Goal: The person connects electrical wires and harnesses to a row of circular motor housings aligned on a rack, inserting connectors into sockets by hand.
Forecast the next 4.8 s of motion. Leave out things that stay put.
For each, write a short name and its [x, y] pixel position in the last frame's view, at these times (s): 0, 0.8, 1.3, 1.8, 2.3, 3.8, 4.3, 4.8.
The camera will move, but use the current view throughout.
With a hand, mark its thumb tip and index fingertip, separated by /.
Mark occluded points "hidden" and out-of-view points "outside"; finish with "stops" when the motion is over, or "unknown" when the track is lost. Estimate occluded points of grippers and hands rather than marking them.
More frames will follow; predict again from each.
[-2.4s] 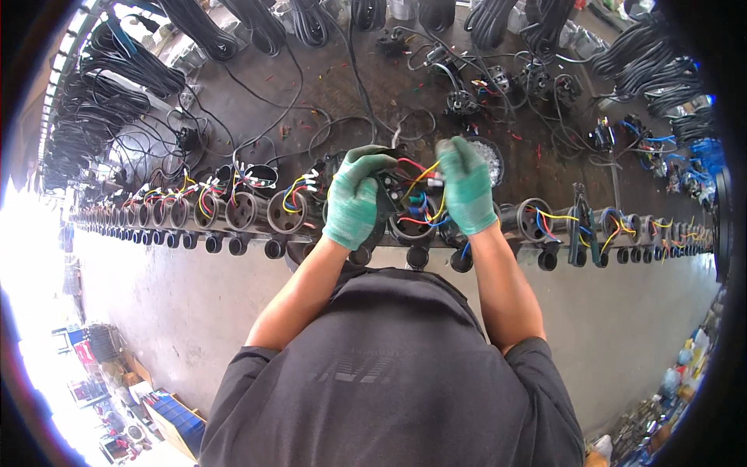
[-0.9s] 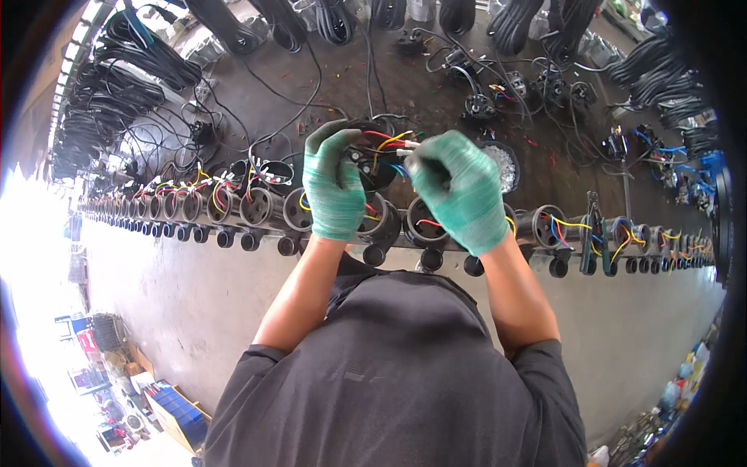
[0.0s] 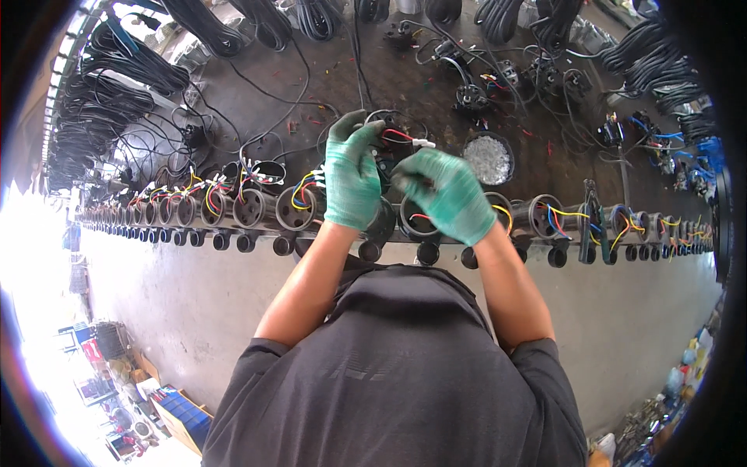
yellow motor lead wire: [454, 200] [454, 200] [454, 200] [454, 200] [455, 203] [422, 207] stops
left hand: [364, 156]/[383, 126] [409, 153]/[416, 148] [409, 157]/[414, 154] [414, 178]/[417, 172] [415, 182]/[416, 175] [422, 193]/[422, 180] stops
right hand: [405, 182]/[404, 170] [408, 143]/[420, 138] [438, 144]/[448, 143] [467, 198]/[464, 191] [472, 189]/[463, 180] [433, 183]/[435, 182] [438, 180]/[433, 173] [428, 183]/[429, 200]

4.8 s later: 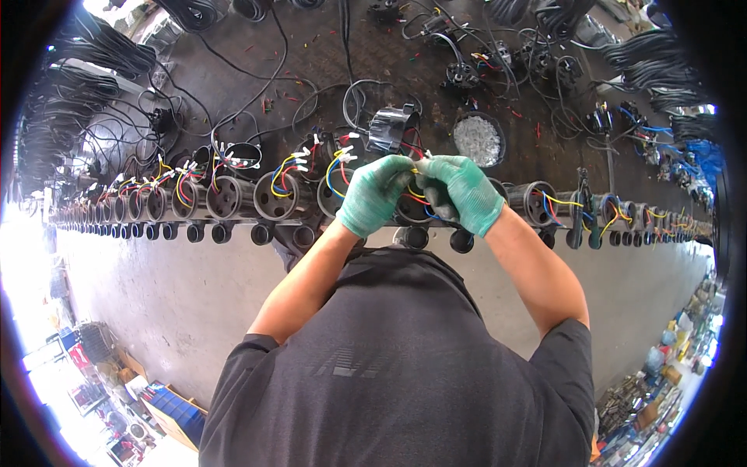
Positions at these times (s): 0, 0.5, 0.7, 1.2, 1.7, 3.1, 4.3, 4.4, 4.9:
right hand: [422, 166]/[422, 185] [424, 177]/[424, 168] [427, 166]/[428, 187] [435, 178]/[430, 169] [432, 175]/[430, 169] [473, 154]/[468, 145] [421, 175]/[424, 166] [418, 177]/[423, 166] [572, 217]/[596, 192]

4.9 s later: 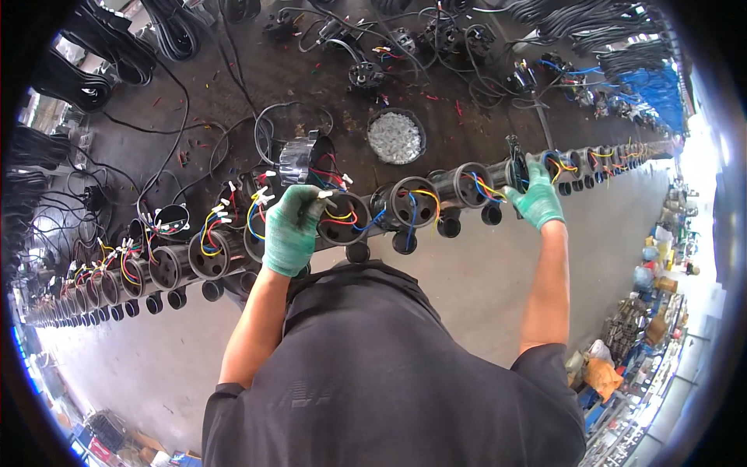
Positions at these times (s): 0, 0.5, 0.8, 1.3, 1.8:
black crimping pliers: [517, 173] [449, 176] [364, 208] [345, 208] [350, 214]
right hand: [512, 183]/[531, 151] [459, 190]/[455, 139] [387, 224]/[364, 171] [373, 225]/[353, 178] [381, 235]/[344, 176]

